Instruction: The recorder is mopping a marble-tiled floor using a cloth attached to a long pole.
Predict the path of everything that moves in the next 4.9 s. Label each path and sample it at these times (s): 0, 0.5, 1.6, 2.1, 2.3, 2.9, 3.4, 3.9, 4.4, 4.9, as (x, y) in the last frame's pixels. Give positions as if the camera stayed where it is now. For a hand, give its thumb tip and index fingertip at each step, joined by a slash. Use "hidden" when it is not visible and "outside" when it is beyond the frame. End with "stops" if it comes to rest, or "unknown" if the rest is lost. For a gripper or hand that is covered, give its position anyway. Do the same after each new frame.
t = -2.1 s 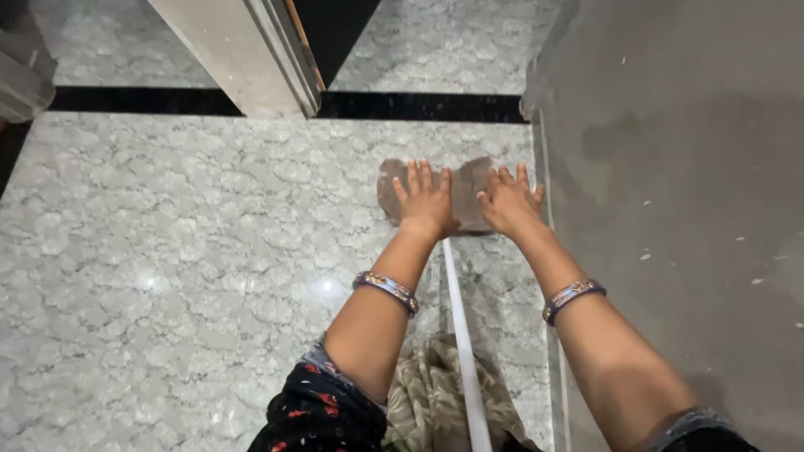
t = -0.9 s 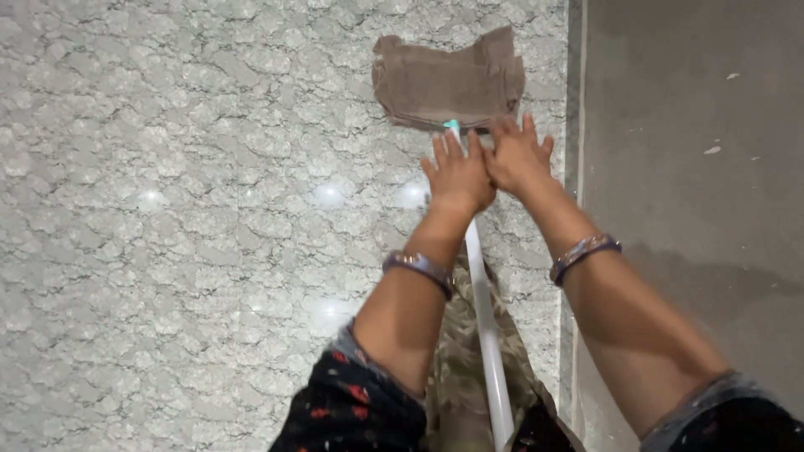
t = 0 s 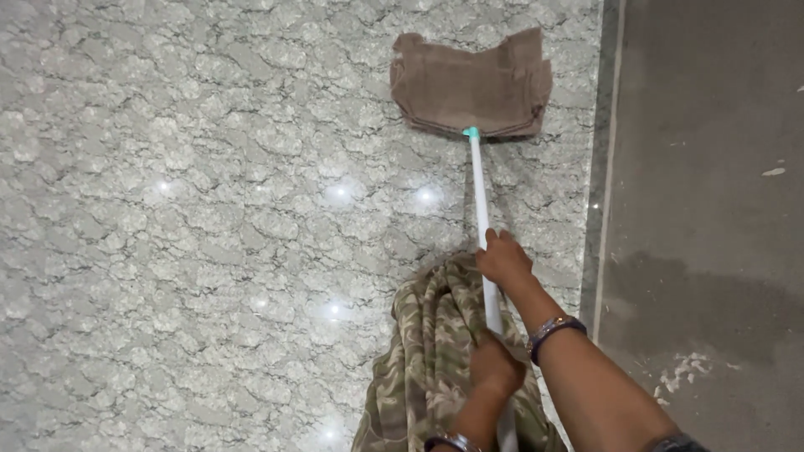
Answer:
white-handled mop with brown cloth: (480, 195) (452, 216) (398, 176) (387, 72) (405, 22) outside outside outside (284, 152) (247, 56)
left hand: (521, 358)/(487, 335) (526, 306)/(513, 298) (511, 268)/(476, 227) (506, 206)/(476, 169) (511, 177)/(481, 143) (480, 191)/(470, 153) (481, 206)/(470, 172) (480, 163)/(473, 126) (401, 304)/(394, 262) (389, 179)/(379, 142)
right hand: (480, 250)/(488, 234) (488, 250)/(491, 234) (487, 201)/(494, 179) (488, 148)/(500, 119) (496, 126)/(510, 108) (478, 147)/(503, 112) (477, 163)/(501, 125) (480, 114)/(508, 78) (408, 239)/(435, 204) (406, 123)/(427, 92)

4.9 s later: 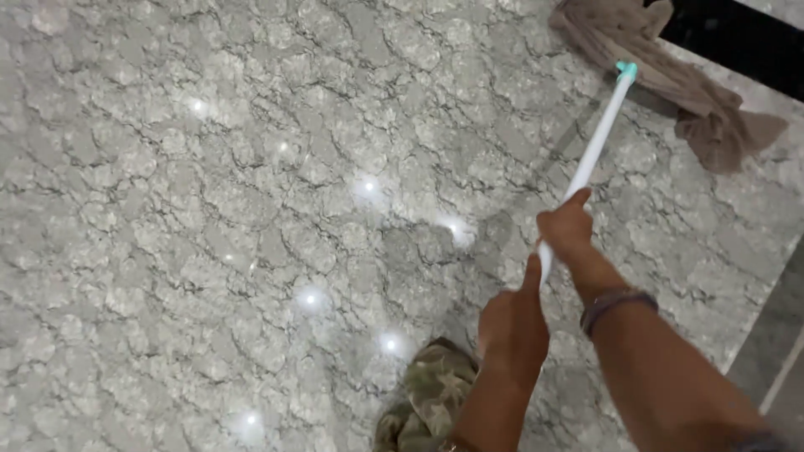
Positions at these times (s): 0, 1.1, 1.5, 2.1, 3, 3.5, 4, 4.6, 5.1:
white-handled mop with brown cloth: (597, 141) (386, 299) (381, 154) (352, 188) (366, 260) (442, 192) (428, 378) (507, 318) (571, 236)
left hand: (524, 315)/(532, 253) outside (332, 366)/(326, 297) (321, 371)/(313, 301) outside/(315, 415) (416, 401)/(404, 337) outside outside/(460, 427) (547, 397)/(531, 322)
right hand: (548, 217)/(597, 190) (356, 399)/(403, 356) (378, 243)/(420, 204) (360, 265)/(399, 225) (360, 344)/(407, 303) (443, 275)/(485, 234) (420, 445)/(457, 414) (489, 371)/(528, 346) (533, 283)/(578, 258)

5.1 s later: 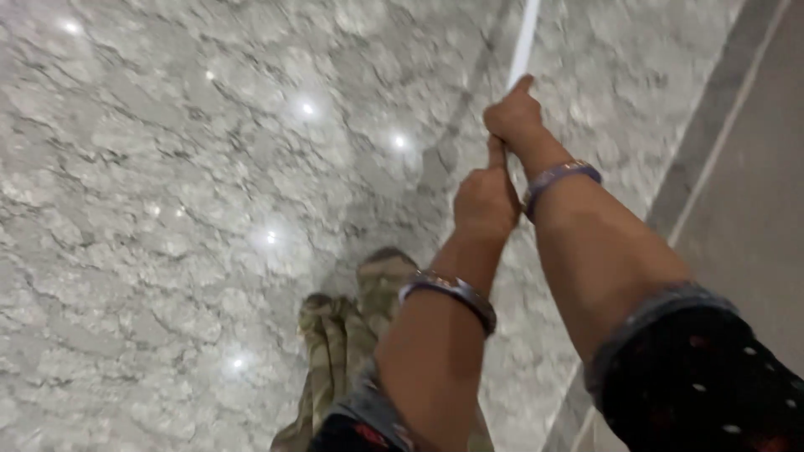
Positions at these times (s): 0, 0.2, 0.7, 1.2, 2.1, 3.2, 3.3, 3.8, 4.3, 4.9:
white-handled mop with brown cloth: (526, 35) outside outside outside (679, 82) outside (724, 34) (590, 138) outside outside
left hand: (514, 195)/(492, 128) (541, 166)/(520, 93) (558, 176)/(550, 97) (753, 1)/outside (612, 299)/(605, 221) (709, 174)/(704, 112) (660, 213)/(659, 154) (512, 296)/(519, 246) (578, 158)/(566, 142) (503, 159)/(491, 143)
right hand: (497, 112)/(540, 75) (520, 92)/(562, 49) (539, 92)/(603, 47) outside (585, 201)/(643, 167) (680, 103)/(729, 63) (644, 137)/(692, 102) (527, 202)/(579, 176) (588, 85)/(638, 52) (510, 78)/(559, 42)

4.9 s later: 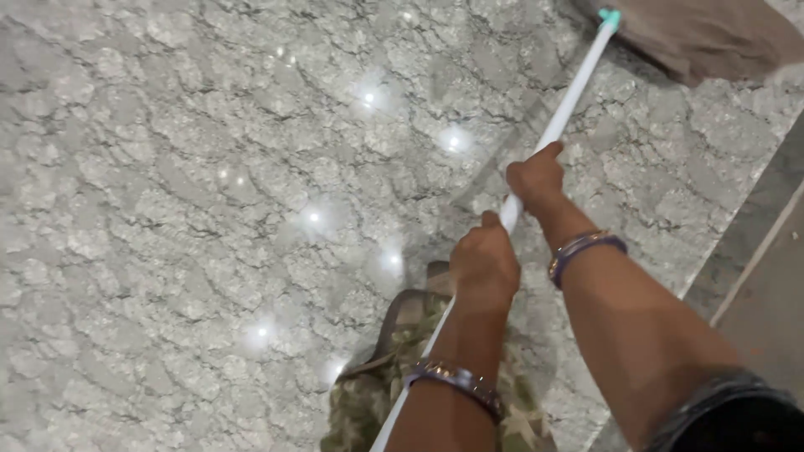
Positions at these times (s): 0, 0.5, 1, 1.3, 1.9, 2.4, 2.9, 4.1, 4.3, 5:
white-handled mop with brown cloth: (577, 88) (408, 224) (460, 98) outside (365, 150) (311, 229) (379, 174) (314, 249) (341, 232) (388, 216)
left hand: (502, 246)/(493, 228) (334, 440)/(325, 395) (403, 286)/(391, 258) (445, 160)/(435, 140) (316, 292)/(307, 267) (269, 339)/(262, 323) (344, 271)/(341, 266) (291, 336)/(287, 325) (331, 318)/(324, 308) (362, 311)/(358, 300)
right hand: (519, 166)/(567, 142) (367, 303)/(421, 269) (425, 191)/(451, 178) (464, 78)/(493, 67) (337, 204)/(361, 194) (278, 263)/(308, 250) (358, 201)/(380, 192) (307, 261)/(324, 251) (333, 255)/(349, 244) (381, 240)/(401, 231)

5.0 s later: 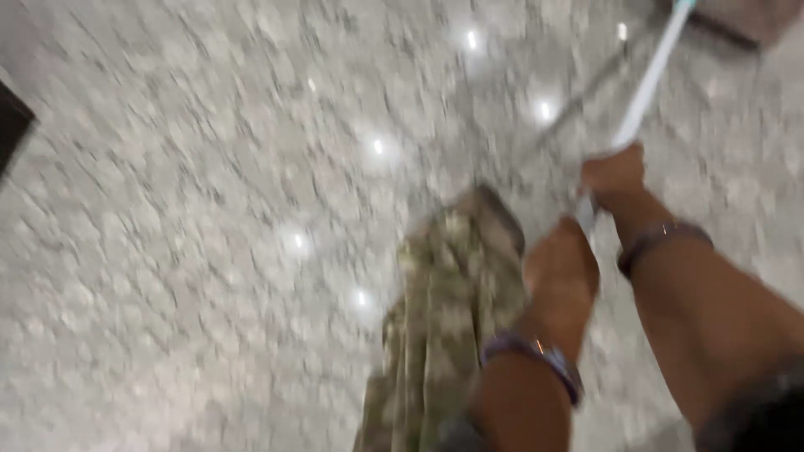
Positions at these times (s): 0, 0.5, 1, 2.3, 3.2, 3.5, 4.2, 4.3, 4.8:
white-handled mop with brown cloth: (652, 78) outside outside outside hidden outside outside outside outside
left hand: (578, 259)/(570, 242) outside outside unknown
right hand: (597, 189)/(632, 180) outside outside outside outside outside outside outside outside

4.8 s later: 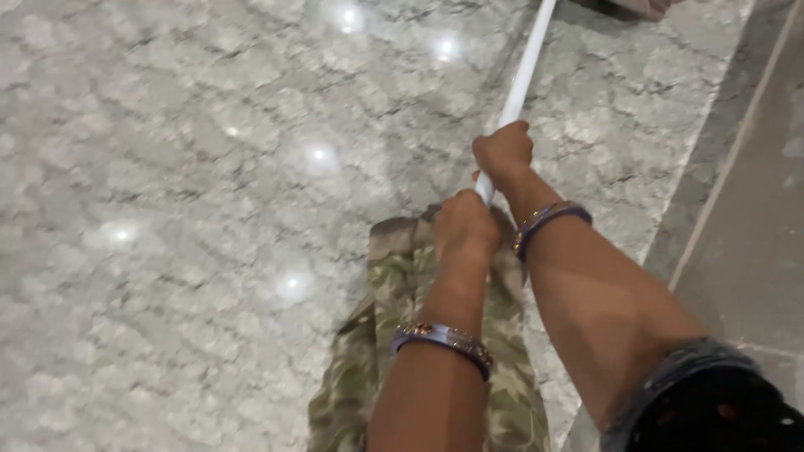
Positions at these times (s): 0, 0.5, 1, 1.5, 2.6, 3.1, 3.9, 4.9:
white-handled mop with brown cloth: (529, 59) (381, 193) (392, 36) (335, 8) (400, 93) (476, 146) (410, 325) (528, 306)
left hand: (491, 221)/(478, 209) (352, 387)/(337, 363) (384, 212)/(375, 202) (343, 175)/(337, 168) (403, 269)/(390, 254) (444, 325)/(433, 305) outside outside/(491, 438)
right hand: (478, 141)/(509, 130) (351, 286)/(384, 266) (387, 138)/(412, 123) (346, 99)/(378, 88) (398, 183)/(423, 169) (452, 230)/(479, 220) (380, 397)/(407, 382) (495, 362)/(515, 351)

